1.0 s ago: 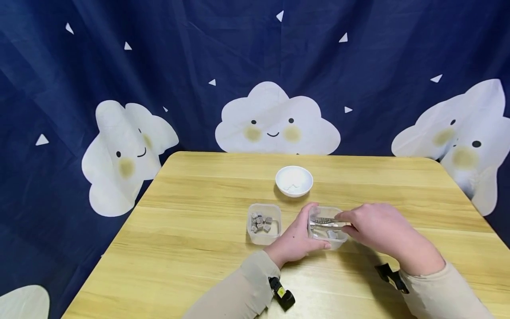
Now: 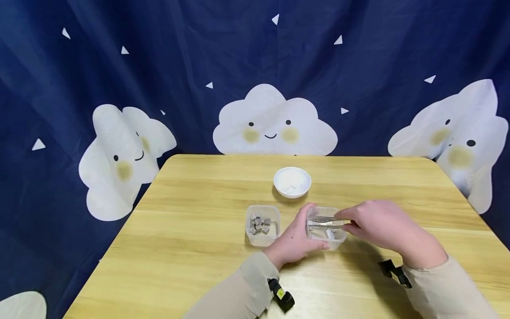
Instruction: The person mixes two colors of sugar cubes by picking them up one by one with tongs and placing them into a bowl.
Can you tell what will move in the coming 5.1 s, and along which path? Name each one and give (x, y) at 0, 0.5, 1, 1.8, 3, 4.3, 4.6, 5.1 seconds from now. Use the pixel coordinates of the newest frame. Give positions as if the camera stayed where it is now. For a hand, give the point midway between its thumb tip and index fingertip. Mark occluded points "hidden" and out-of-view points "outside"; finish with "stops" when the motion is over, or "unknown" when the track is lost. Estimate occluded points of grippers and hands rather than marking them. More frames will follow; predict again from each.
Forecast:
metal tongs: (330, 222) (331, 225) (328, 226) (327, 223) (328, 194) (310, 182) (310, 181) (321, 186)
white sugar cube: hidden (311, 225) (311, 225) (312, 224) (313, 195) (296, 183) (296, 185) (295, 189)
right hand: (340, 226) (342, 228) (337, 228) (338, 227) (338, 196) (316, 184) (317, 185) (329, 189)

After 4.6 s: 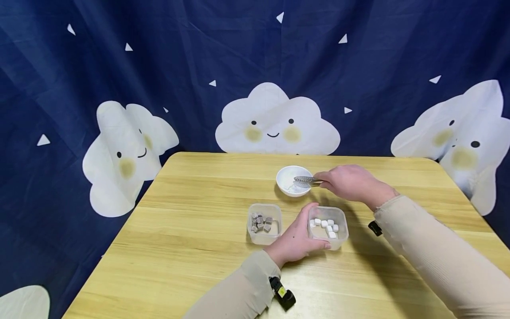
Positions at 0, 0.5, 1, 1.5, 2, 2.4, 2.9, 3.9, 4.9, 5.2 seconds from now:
metal tongs: (312, 181) (324, 185) (344, 203) (336, 216) (330, 220) (329, 219) (334, 212) (314, 182) (312, 181) (317, 183)
white sugar cube: (317, 222) (317, 222) (317, 222) (317, 222) (317, 222) (316, 221) (317, 214) (299, 184) (297, 184) (298, 189)
right hand: (319, 184) (331, 189) (352, 206) (346, 220) (343, 226) (341, 225) (344, 217) (323, 188) (320, 185) (327, 189)

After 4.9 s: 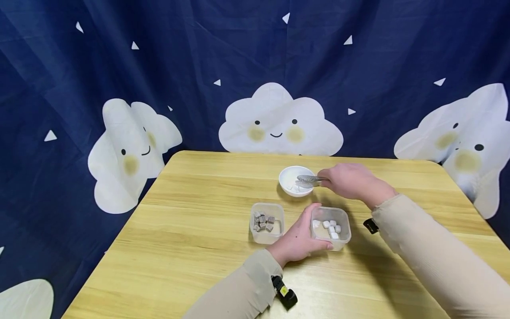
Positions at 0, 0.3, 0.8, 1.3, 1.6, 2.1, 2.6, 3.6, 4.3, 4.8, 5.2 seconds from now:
metal tongs: (315, 181) (320, 184) (340, 200) (343, 222) (338, 223) (333, 224) (329, 227) (338, 216) (329, 188) (318, 179) (316, 179)
white sugar cube: (326, 224) (326, 224) (326, 224) (326, 224) (326, 224) (326, 224) (322, 224) (323, 217) (312, 188) (304, 178) (302, 185)
right hand: (323, 186) (330, 190) (346, 202) (349, 224) (349, 228) (346, 229) (347, 233) (349, 218) (338, 191) (325, 182) (322, 181)

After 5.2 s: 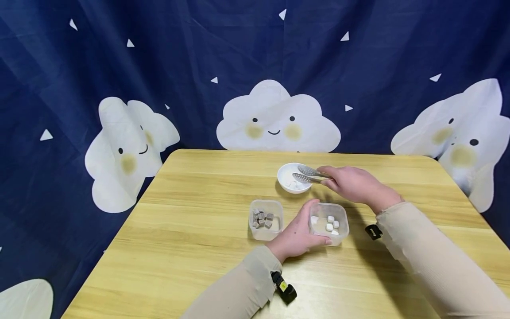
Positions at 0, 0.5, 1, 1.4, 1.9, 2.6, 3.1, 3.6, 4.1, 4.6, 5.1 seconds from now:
metal tongs: (314, 175) (325, 174) (338, 187) (341, 210) (335, 222) (335, 207) (327, 184) (315, 174) (313, 170) (319, 174) (339, 193)
white sugar cube: (329, 227) (329, 227) (329, 227) (329, 227) (329, 226) (324, 210) (313, 185) (304, 174) (302, 172) hidden hidden
right hand: (320, 178) (336, 181) (347, 188) (350, 213) (349, 225) (346, 211) (336, 188) (322, 176) (318, 174) (325, 176) (348, 195)

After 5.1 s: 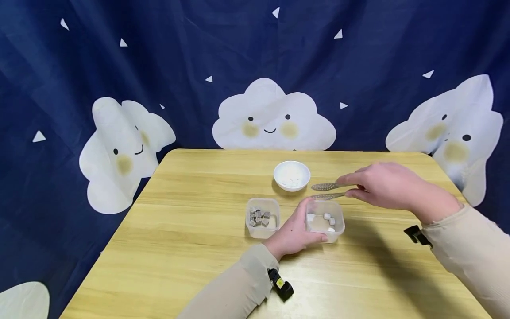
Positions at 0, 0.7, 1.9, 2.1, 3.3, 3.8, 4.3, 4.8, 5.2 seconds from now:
metal tongs: (334, 191) (330, 216) (333, 209) (336, 211) (333, 209) (337, 198) (329, 179) stops
white sugar cube: (327, 215) (327, 215) (327, 215) (327, 215) (312, 211) (313, 196) (308, 175) (305, 173) (301, 180)
right hand: (343, 192) (345, 218) (345, 213) (349, 215) (344, 214) (346, 201) (336, 182) stops

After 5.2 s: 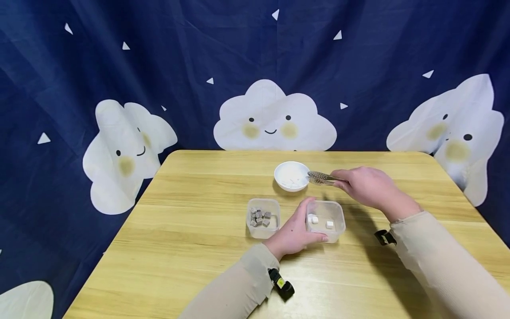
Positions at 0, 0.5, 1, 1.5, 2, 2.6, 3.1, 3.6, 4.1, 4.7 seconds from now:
metal tongs: (325, 178) (332, 193) (337, 208) (331, 217) (331, 213) (324, 191) (317, 175) (315, 173) (317, 176) (335, 191)
white sugar cube: (330, 224) (330, 224) (330, 224) (328, 223) (322, 218) (312, 194) (304, 177) (302, 175) (300, 179) hidden
right hand: (333, 181) (341, 195) (351, 213) (347, 218) (346, 217) (335, 195) (327, 180) (324, 178) (326, 182) (341, 194)

